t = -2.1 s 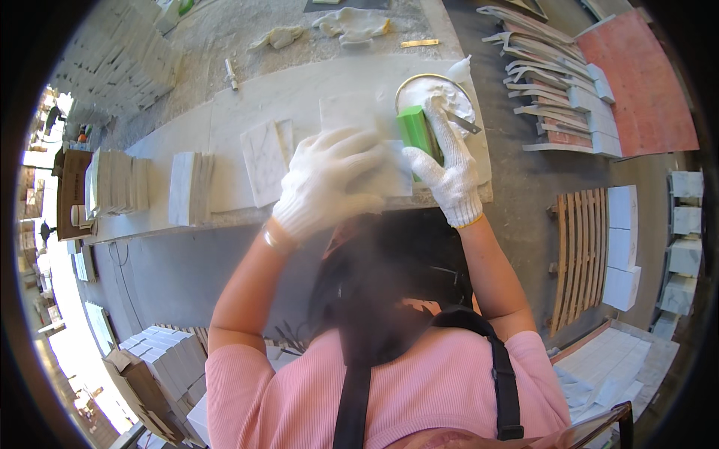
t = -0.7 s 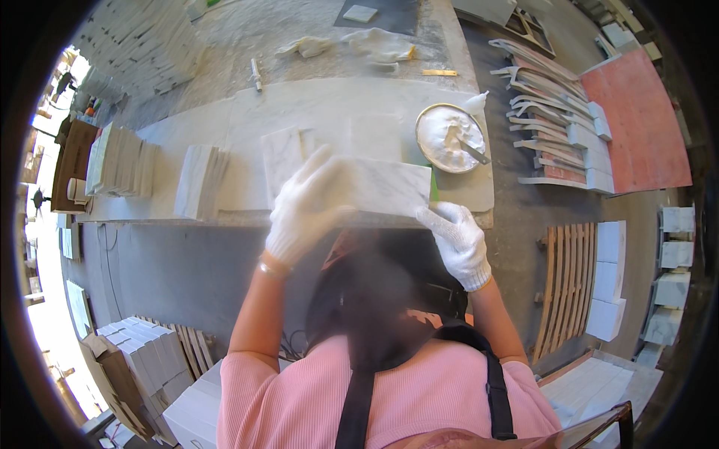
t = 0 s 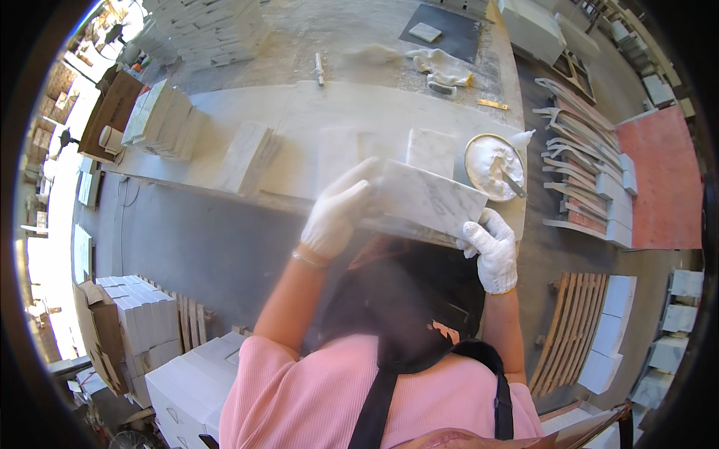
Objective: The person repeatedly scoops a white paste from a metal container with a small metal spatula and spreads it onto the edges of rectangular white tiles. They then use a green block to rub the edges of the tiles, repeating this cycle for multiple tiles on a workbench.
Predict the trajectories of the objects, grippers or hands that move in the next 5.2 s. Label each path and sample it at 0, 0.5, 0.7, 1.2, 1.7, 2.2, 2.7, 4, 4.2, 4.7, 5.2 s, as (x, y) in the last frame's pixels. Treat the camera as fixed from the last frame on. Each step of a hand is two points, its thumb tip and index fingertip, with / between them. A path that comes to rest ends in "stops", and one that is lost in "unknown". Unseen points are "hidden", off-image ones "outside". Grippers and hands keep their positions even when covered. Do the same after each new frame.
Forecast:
white marble tile with gray veins: (428, 199) (419, 229) (420, 233) (410, 235) (370, 214) (330, 165) (336, 164) stops
left hand: (366, 183)/(377, 164) (376, 214)/(368, 176) (366, 217)/(360, 172) (361, 222)/(357, 178) (344, 241)/(341, 215) (317, 184)/(317, 189) (375, 211)/(374, 185) (379, 141)/(369, 112) (387, 210)/(374, 170) (403, 245)/(378, 191) (398, 245)/(380, 199)
right hand: (467, 223)/(462, 219) (473, 235)/(479, 217) (470, 237)/(484, 207) (464, 236)/(476, 208) (439, 237)/(452, 203) (472, 222)/(478, 199) (448, 230)/(450, 204) (504, 166)/(517, 150) (518, 189)/(531, 177) (509, 195)/(517, 180) (535, 197)/(536, 196)

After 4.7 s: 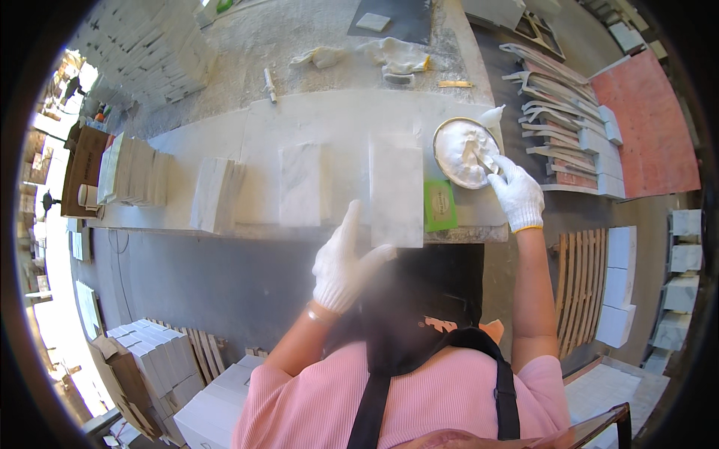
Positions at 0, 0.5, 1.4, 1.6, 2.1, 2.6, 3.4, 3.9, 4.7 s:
small metal spatula: (486, 165) (499, 163) (483, 175) (486, 174) (489, 178) (478, 189) (501, 164) (498, 164) (449, 217)
left hand: (385, 251)/(350, 202) (380, 252)/(354, 208) (382, 254)/(356, 212) (381, 255)/(353, 212) (395, 253)/(411, 222) (396, 244)/(415, 231) (388, 260)/(405, 251) (391, 262)/(415, 236) (393, 253)/(386, 206)
right hand: (488, 177)/(495, 158) (516, 174)/(517, 173) (499, 182)/(497, 173) (502, 183)/(500, 174) (508, 191)/(505, 181) (502, 200)/(497, 188) (517, 177)/(514, 167) (513, 174)/(511, 165) (475, 223)/(470, 211)

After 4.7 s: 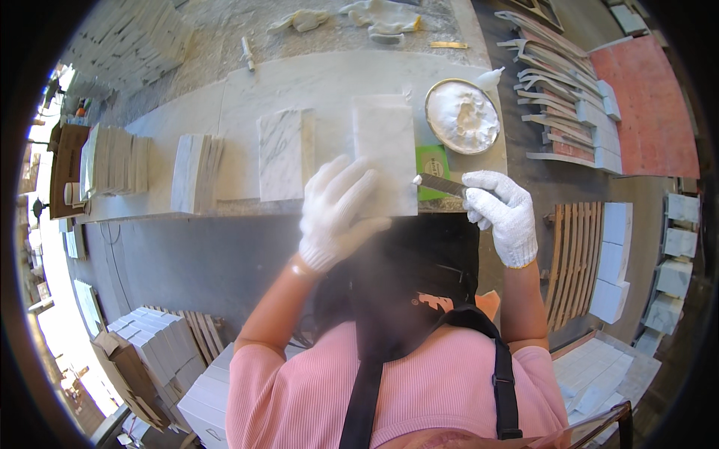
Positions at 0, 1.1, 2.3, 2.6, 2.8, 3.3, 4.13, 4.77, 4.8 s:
small metal spatula: (443, 185) (421, 193) (422, 208) (483, 149) (481, 138) (486, 144) stops
small white squeeze bottle: (490, 79) (490, 79) (490, 79) (490, 79) (490, 79) (490, 79) (465, 187) (454, 199) (454, 199)
right hand: (472, 192)/(466, 179) (444, 214)/(438, 189) (450, 227)/(441, 202) (491, 175)/(493, 150) (481, 149)/(479, 137) (493, 90)/(506, 76) (470, 203)/(461, 174) (453, 209)/(446, 190) (452, 209)/(446, 190)

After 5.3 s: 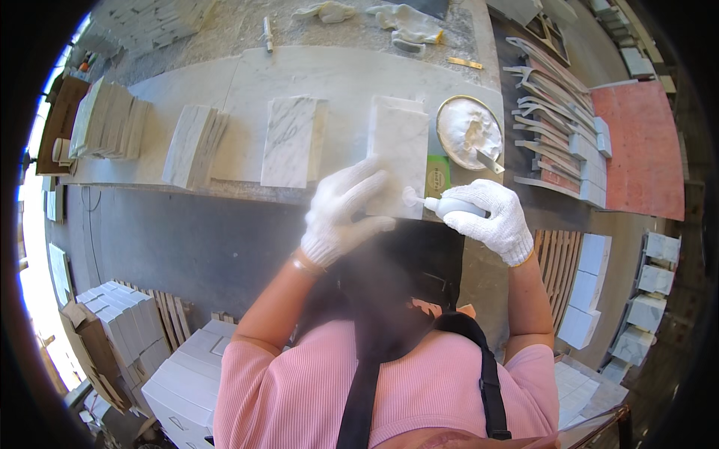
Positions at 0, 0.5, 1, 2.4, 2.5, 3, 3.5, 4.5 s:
white marble tile: (398, 163) (398, 163) (398, 163) (393, 161) (393, 161) (406, 162) (455, 148) (406, 157)
small white squeeze bottle: (455, 208) (455, 207) (457, 204) (501, 105) stops
left hand: (385, 223)/(382, 176) (386, 223)/(382, 176) (387, 224)/(384, 176) (367, 200)/(349, 169) (366, 200)/(346, 168) (387, 202)/(377, 158) (422, 115)/(426, 119) (397, 156)/(390, 157)
right hand: (452, 219)/(447, 200) (451, 218)/(449, 197) (453, 216)/(450, 194) (517, 153)/(516, 142) (484, 174)/(474, 168) (420, 199)/(405, 191) (492, 177)/(473, 159) (468, 158)/(469, 150)

